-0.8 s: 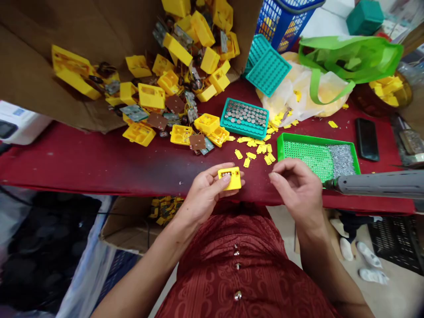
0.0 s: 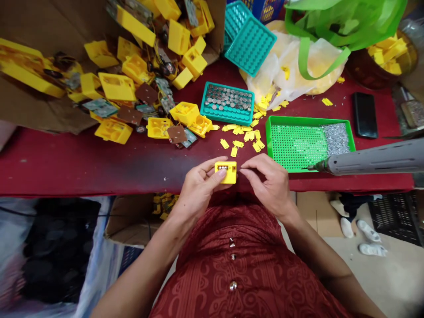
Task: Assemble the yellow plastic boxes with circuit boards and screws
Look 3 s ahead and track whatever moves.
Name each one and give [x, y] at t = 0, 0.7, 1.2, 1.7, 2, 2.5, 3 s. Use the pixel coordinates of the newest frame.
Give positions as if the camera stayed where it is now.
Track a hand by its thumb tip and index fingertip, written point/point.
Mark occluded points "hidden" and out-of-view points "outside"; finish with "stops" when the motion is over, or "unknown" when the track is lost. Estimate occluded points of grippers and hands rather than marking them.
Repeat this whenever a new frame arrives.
yellow plastic box: [226, 172] [213, 169] [209, 165] [217, 169] [217, 171] [218, 177] [226, 173]
small yellow battery cover: [234, 152] [234, 152] [229, 154] [222, 167] [222, 168] [219, 172] [227, 167]
left hand: [232, 169]/[229, 159] [220, 170]/[215, 157] [215, 166]/[209, 152] [223, 175]/[221, 156] [220, 172]/[222, 163] [227, 181]/[222, 166] [236, 176]/[228, 161]
right hand: [244, 168]/[241, 172] [238, 155]/[232, 158] [233, 154]/[221, 152] [222, 170]/[227, 167] [223, 172]/[228, 171] [222, 175]/[221, 170] [257, 180]/[271, 180]

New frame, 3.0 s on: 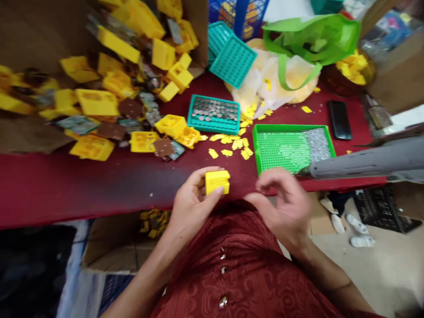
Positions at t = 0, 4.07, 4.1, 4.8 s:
yellow plastic box: [217, 183] [215, 203] [204, 208] hidden
grey electric screwdriver: [364, 163] hidden hidden [294, 168]
left hand: [228, 186]/[219, 171] [215, 200]/[220, 192] [205, 204]/[211, 197] [138, 157]/[131, 139]

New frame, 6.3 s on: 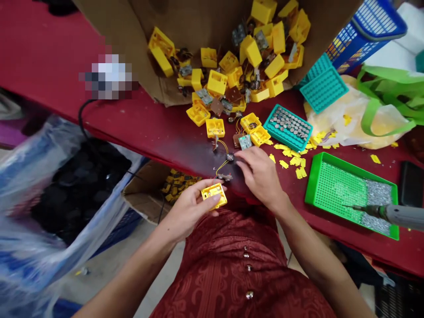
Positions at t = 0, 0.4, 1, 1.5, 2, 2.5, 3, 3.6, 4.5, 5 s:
yellow plastic box: [214, 195] [221, 205] [231, 194] [239, 190] [250, 173] [250, 181] [256, 186] [260, 185] [263, 203] [248, 205]
circuit board with wired speaker: [225, 177] [231, 185] [239, 172] [238, 169] [244, 157] [245, 166] [258, 168] [268, 172] [270, 184] [258, 189]
left hand: [227, 195]/[222, 184] [231, 215]/[225, 195] [241, 207]/[238, 183] [247, 195]/[242, 183] [262, 180]/[251, 165] [249, 174]/[251, 171] [259, 182]/[258, 174] [269, 189]/[261, 176] [276, 215]/[272, 196] [260, 214]/[258, 201]
right hand: [239, 162]/[233, 159] [240, 172]/[242, 167] [268, 186]/[255, 181] [256, 183]/[251, 176] [273, 167]/[268, 169] [266, 176]/[264, 175] [260, 190]/[258, 188] [268, 193]/[262, 187] [266, 182]/[259, 173] [249, 174]/[254, 181]

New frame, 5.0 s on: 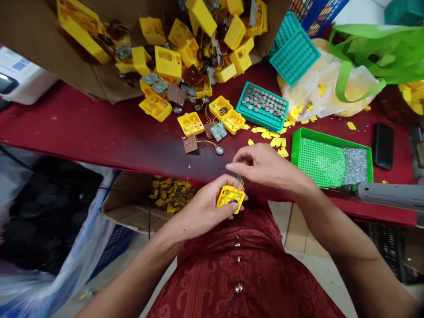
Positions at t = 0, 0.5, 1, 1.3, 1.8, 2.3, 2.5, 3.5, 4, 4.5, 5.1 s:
yellow plastic box: [231, 199] [219, 191] [205, 180] [194, 180] [217, 181] [225, 183] [226, 181] [226, 185] [235, 183] [230, 187] [233, 189]
circuit board with wired speaker: [239, 179] [225, 168] [205, 149] [184, 187] [219, 184] [227, 184] [228, 185] [226, 185] [235, 184] [230, 187] [233, 190]
left hand: [244, 206]/[241, 192] [228, 195]/[228, 185] [218, 182]/[211, 167] [191, 168]/[198, 164] [227, 187]/[222, 169] [237, 194]/[229, 167] [239, 193]/[230, 167] [233, 183]/[232, 162] [242, 181]/[240, 161] [233, 182]/[233, 165] [237, 187]/[237, 170]
right hand: [228, 165]/[235, 171] [203, 159]/[225, 167] [212, 142]/[199, 143] [197, 187]/[181, 192] [230, 183]/[223, 183] [236, 181]/[231, 179] [238, 182]/[233, 183] [237, 182]/[232, 188] [244, 180]/[239, 177] [238, 184]/[233, 186] [241, 185]/[238, 185]

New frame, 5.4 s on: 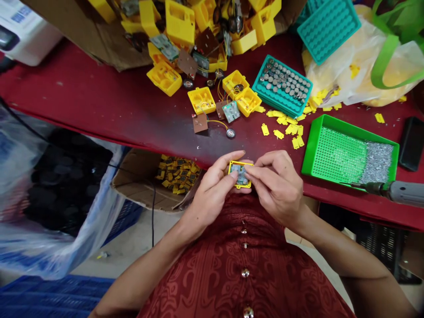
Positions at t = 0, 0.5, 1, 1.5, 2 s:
yellow plastic box: [240, 174] [238, 174] [257, 170] [282, 170] [285, 168]
circuit board with wired speaker: [240, 175] [238, 175] [256, 171] [282, 170] [284, 169]
grey electric screwdriver: [405, 193] [405, 193] outside outside outside
left hand: [244, 171]/[245, 155] [240, 170]/[242, 154] [265, 167]/[261, 151] [296, 169]/[281, 156] [296, 168]/[283, 155]

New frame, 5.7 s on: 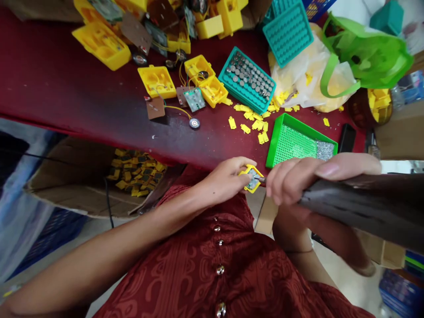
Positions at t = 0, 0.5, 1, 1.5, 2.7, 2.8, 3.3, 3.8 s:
yellow plastic box: [251, 178] [203, 157] [187, 141] [182, 128] [182, 130] [183, 134] [191, 132] [195, 135]
circuit board with wired speaker: [252, 179] [197, 156] [184, 140] [175, 126] hidden hidden hidden hidden
grey electric screwdriver: [364, 201] [358, 196] [352, 190] stops
left hand: [253, 177]/[260, 171] [204, 153]/[212, 138] [195, 143]/[200, 135] [190, 133]/[194, 120] [177, 120]/[190, 115] [179, 124]/[190, 117] [184, 121]/[196, 118] [192, 127]/[203, 119]

